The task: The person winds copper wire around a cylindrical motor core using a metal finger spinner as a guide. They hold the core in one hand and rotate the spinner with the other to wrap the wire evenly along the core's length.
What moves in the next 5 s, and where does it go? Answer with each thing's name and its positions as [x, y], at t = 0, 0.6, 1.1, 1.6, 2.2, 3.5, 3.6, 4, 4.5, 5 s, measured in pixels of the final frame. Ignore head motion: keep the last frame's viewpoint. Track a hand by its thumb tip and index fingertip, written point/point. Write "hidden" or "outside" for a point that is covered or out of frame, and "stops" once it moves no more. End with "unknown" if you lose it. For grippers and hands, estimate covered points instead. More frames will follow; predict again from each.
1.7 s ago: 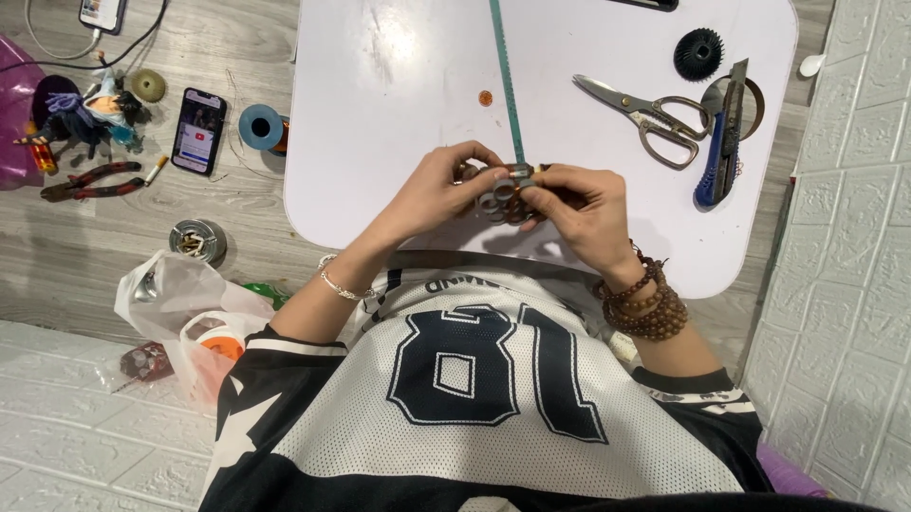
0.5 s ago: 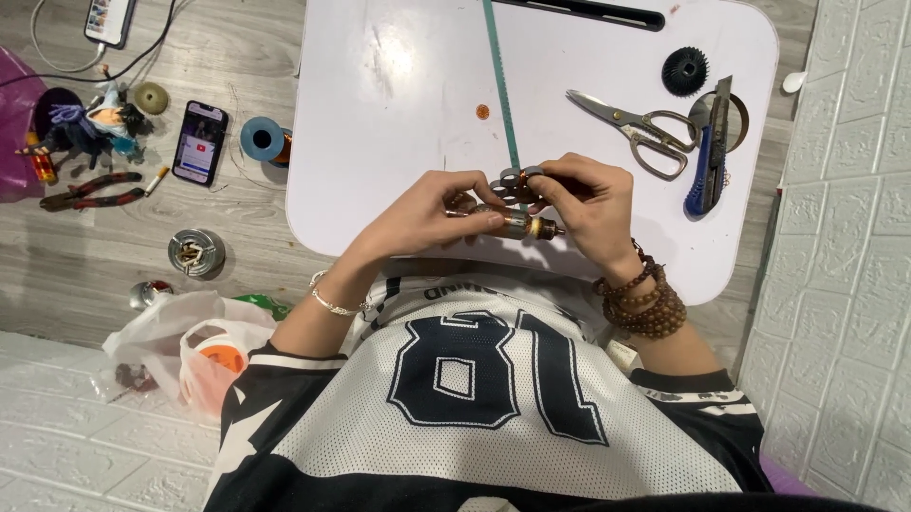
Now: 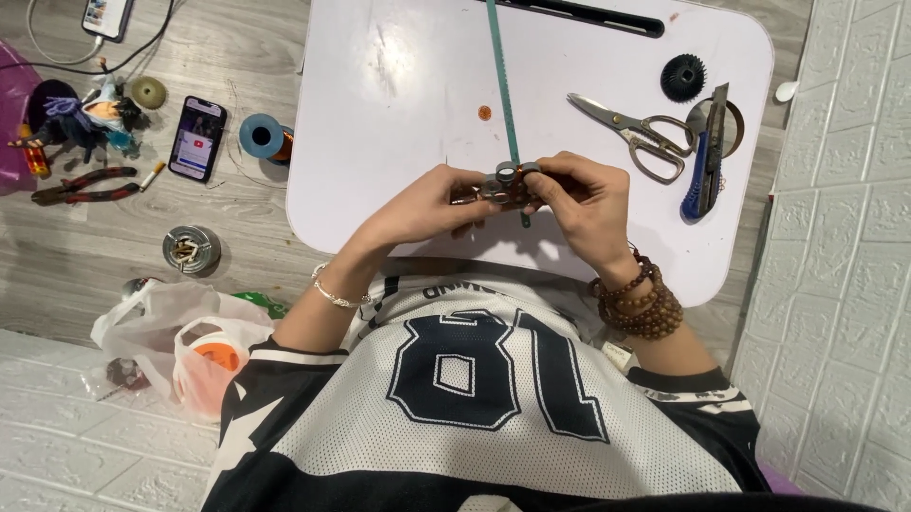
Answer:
cylindrical motor core with copper winding: [495, 198] [509, 181] [508, 209] [511, 219] [496, 202] [505, 215] [505, 216] [505, 216] [500, 213] [505, 189]
metal finger spinner with ring lobes: [515, 182] [511, 213] [521, 185] [522, 185] [523, 191] [528, 186] [528, 187] [525, 188] [524, 194] [521, 212]
left hand: [494, 210]/[497, 212] [489, 184]/[504, 177] [495, 216]/[503, 195] [500, 231]/[501, 213] [499, 215]/[498, 208] [497, 225]/[494, 224] [498, 224]/[495, 223] [497, 228]/[493, 225] [497, 224]/[493, 224] [495, 200]/[490, 203]
right hand: [529, 173]/[523, 172] [525, 209]/[522, 201] [533, 186]/[531, 185] [539, 182]/[540, 181] [541, 185]/[539, 184] [548, 173]/[542, 175] [548, 173]/[543, 174] [545, 174]/[541, 176] [543, 180]/[539, 182] [535, 198]/[531, 201]

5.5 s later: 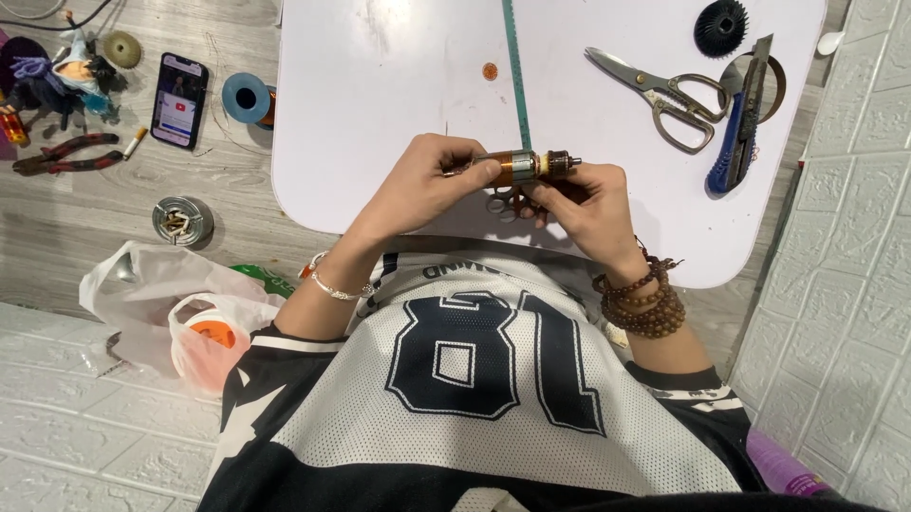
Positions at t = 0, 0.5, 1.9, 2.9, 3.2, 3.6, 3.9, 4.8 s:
cylindrical motor core with copper winding: [512, 168] [508, 213] [506, 146] [517, 223] [515, 214] [500, 180] [498, 162] [514, 220]
metal finger spinner with ring lobes: [515, 203] [517, 185] [520, 195] [514, 168] [519, 171] [525, 180] [517, 200] [516, 174]
left hand: [498, 163]/[489, 185] [502, 201]/[487, 207] [490, 143]/[503, 154] [514, 219]/[494, 231] [510, 206]/[487, 228] [503, 174]/[490, 208] [486, 134]/[476, 188] [512, 211]/[501, 217]
right hand: [534, 185]/[528, 187] [532, 181]/[529, 181] [533, 181]/[530, 186] [530, 161]/[529, 159] [536, 161]/[535, 162] [542, 167]/[539, 169] [533, 187]/[533, 193] [525, 169]/[526, 171]

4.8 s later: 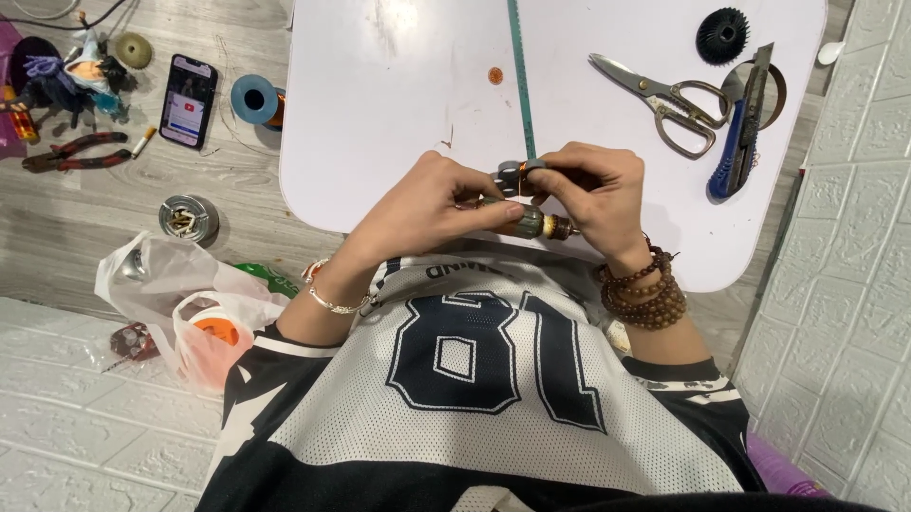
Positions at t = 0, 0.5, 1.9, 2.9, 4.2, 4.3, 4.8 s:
cylindrical motor core with copper winding: [518, 222] [517, 204] [511, 193] [509, 183] [516, 206] [509, 198] [488, 186]
metal finger spinner with ring lobes: [520, 176] [521, 178] [531, 165] [508, 211] [523, 174] stops
left hand: [516, 214]/[505, 219] [510, 209]/[493, 218] [499, 206]/[486, 218] [494, 177]/[483, 194] [507, 201]/[495, 215] [508, 206]/[498, 213] [499, 196]/[497, 192]
right hand: [529, 171]/[530, 173] [542, 165]/[541, 165] [553, 157]/[547, 153] [528, 200]/[525, 190] [543, 163]/[540, 165] [540, 165]/[537, 166] [549, 167]/[542, 167]

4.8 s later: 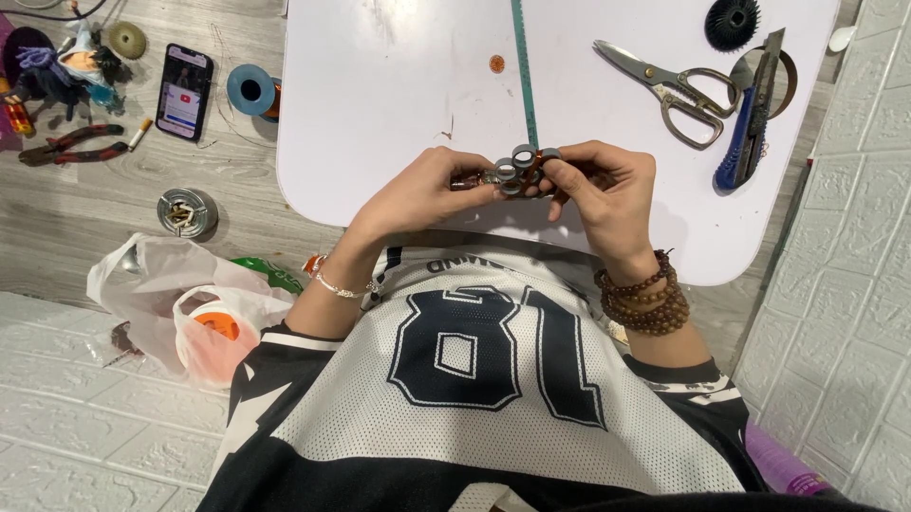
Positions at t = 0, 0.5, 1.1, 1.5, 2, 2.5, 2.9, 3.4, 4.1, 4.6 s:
cylindrical motor core with copper winding: [488, 179] [501, 155] [506, 191] [523, 221] [503, 205] [519, 227] [513, 210] [515, 172] [525, 219] [494, 183]
metal finger spinner with ring lobes: [525, 169] [517, 201] [524, 170] [527, 176] [522, 180] [527, 184] [525, 189] [512, 216] [528, 176] [527, 176]
left hand: [499, 190]/[498, 186] [482, 134]/[486, 173] [485, 175]/[495, 195] [506, 213]/[516, 215] [483, 192]/[496, 193] [506, 222]/[507, 222] [504, 212]/[500, 213] [499, 164]/[506, 186] [510, 216]/[508, 210] [503, 198]/[503, 185]
right hand: [550, 160]/[544, 161] [534, 192]/[534, 192] [541, 175]/[538, 174] [545, 168]/[544, 171] [536, 182]/[537, 184] [548, 177]/[548, 177] [549, 178]/[547, 178] [532, 205]/[531, 202] [548, 167]/[545, 166] [550, 164]/[545, 166]

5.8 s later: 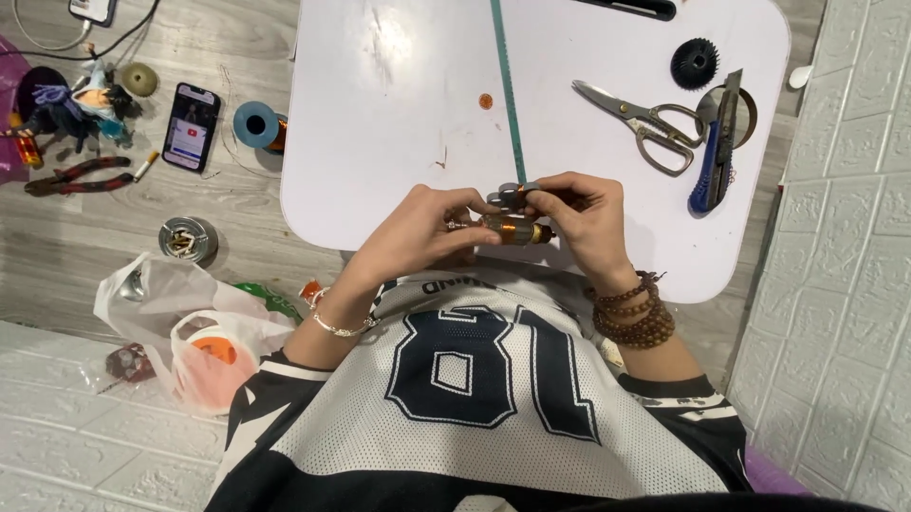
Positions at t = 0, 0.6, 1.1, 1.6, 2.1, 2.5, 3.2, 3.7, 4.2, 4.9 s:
cylindrical motor core with copper winding: [504, 229] [496, 198] [497, 190] [506, 202] [502, 177] [511, 197] [508, 224] [506, 183] [505, 204] [507, 236]
metal finger spinner with ring lobes: [515, 196] [520, 201] [526, 192] [531, 181] [509, 207] [514, 221] [519, 205] [512, 220] [509, 227] [517, 203]
left hand: [495, 239]/[494, 219] [482, 196]/[490, 191] [480, 186]/[490, 184] [487, 194]/[495, 193] [482, 166]/[495, 179] [478, 173]/[500, 177] [492, 207]/[503, 221] [474, 170]/[494, 169] [465, 177]/[493, 186] [474, 213]/[495, 218]
right hand: [526, 192]/[527, 190] [535, 199]/[536, 199] [544, 193]/[545, 190] [549, 179]/[548, 178] [528, 198]/[527, 194] [530, 203]/[527, 199] [537, 198]/[534, 193] [525, 222]/[526, 215] [523, 219]/[525, 226] [524, 203]/[529, 198]

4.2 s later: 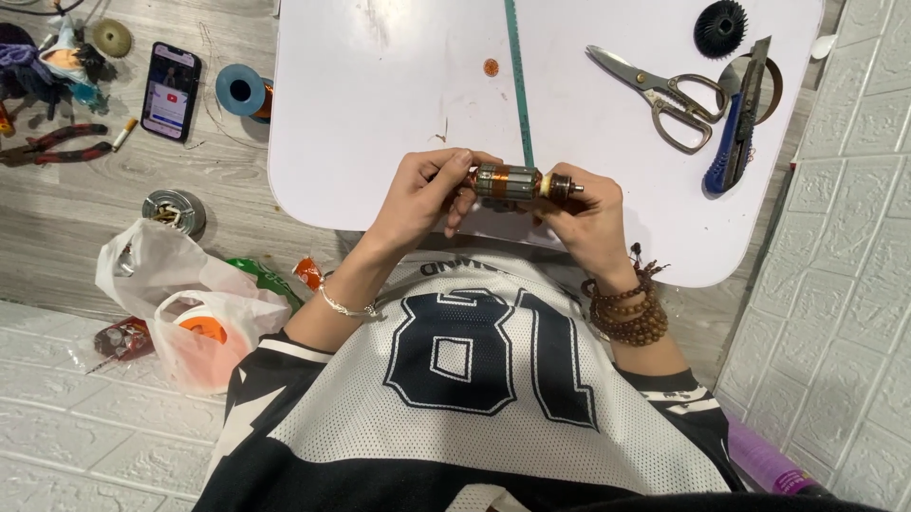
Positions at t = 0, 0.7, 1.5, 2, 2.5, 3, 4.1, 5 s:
cylindrical motor core with copper winding: [505, 182] [507, 216] [506, 192] [508, 192] [507, 187] [505, 178] [520, 179] [514, 205]
metal finger spinner with ring lobes: [510, 206] [518, 181] [511, 157] [519, 160] [524, 164] [521, 163] hidden [520, 164]
left hand: [464, 153]/[493, 162] [473, 191]/[495, 197] [486, 188]/[490, 181] [486, 188]/[491, 182] [489, 181]/[495, 172] [486, 160]/[492, 179] [478, 151]/[506, 156] [492, 195]/[496, 209]
right hand: [524, 198]/[526, 206] [526, 181]/[531, 176] [528, 152]/[528, 149] [538, 156]/[538, 149] [542, 160]/[542, 153] [536, 159]/[537, 155] [527, 169]/[526, 163] [537, 151]/[538, 150]

